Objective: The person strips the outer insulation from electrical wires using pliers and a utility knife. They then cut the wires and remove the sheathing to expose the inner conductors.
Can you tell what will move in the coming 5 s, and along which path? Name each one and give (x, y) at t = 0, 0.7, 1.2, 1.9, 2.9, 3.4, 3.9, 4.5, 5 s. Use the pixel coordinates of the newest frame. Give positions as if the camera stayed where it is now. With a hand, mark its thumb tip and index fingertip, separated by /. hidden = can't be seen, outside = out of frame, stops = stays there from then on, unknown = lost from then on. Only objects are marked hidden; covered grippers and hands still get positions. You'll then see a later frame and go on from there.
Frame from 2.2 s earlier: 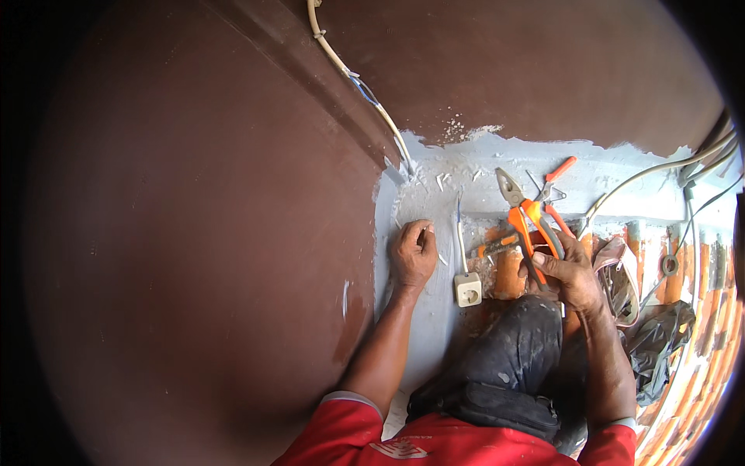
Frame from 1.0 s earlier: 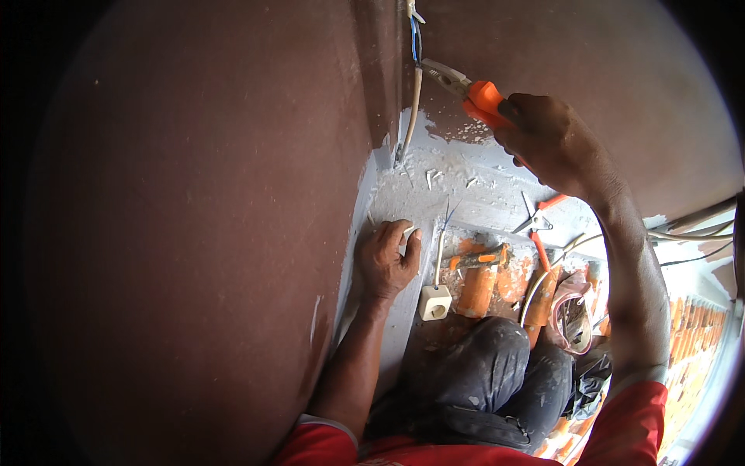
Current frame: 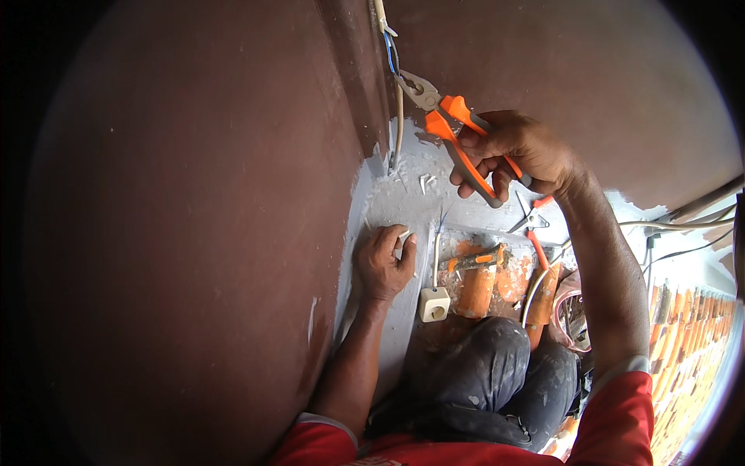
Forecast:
orange and grey combination pliers: (449, 122) (436, 123) (434, 120) (420, 134) (428, 134) (449, 130) (446, 142) (447, 125) (443, 118)
right hand: (463, 137)/(457, 146) (452, 136)/(439, 144) (446, 137)/(433, 142) (430, 161)/(413, 159) (419, 180)/(419, 167) (460, 154)/(463, 142) (446, 167)/(440, 171) (461, 140)/(447, 156) (459, 131)/(444, 151)

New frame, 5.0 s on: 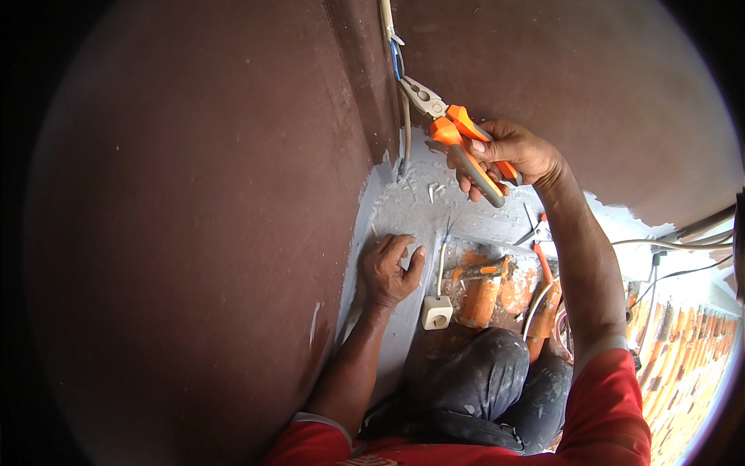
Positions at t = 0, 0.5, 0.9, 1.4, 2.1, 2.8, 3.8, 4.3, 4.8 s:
orange and grey combination pliers: (454, 128) (450, 139) (440, 147) (467, 149) (459, 143) (461, 122) (450, 139) (436, 151) (462, 166)
right hand: (470, 143)/(454, 161) (472, 137)/(452, 175) (434, 159)/(431, 178) (475, 174)/(488, 161) (465, 179)/(461, 171) (486, 139)/(466, 153) (458, 154)/(454, 170) (449, 166)/(422, 182) (461, 188)/(474, 182)

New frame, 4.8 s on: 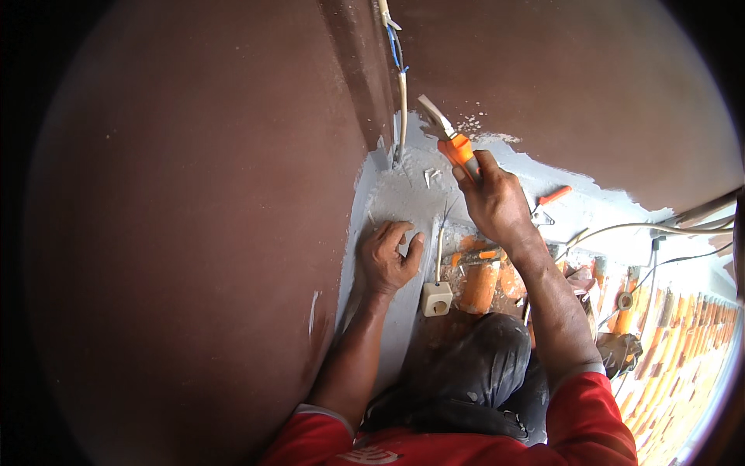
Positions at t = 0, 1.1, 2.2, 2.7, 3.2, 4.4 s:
orange and grey combination pliers: (456, 149) (527, 270) (517, 267) (507, 266) (503, 267) (512, 275)
left hand: (418, 235)/(412, 227) (402, 222)/(401, 218) (418, 210)/(413, 212) (409, 203)/(399, 203) (417, 207)/(410, 205) (432, 227)/(422, 217)
right hand: (457, 171)/(470, 166) (527, 290)/(533, 282) (511, 283)/(530, 272) (516, 280)/(521, 266) (510, 279)/(517, 270) (508, 299)/(526, 281)

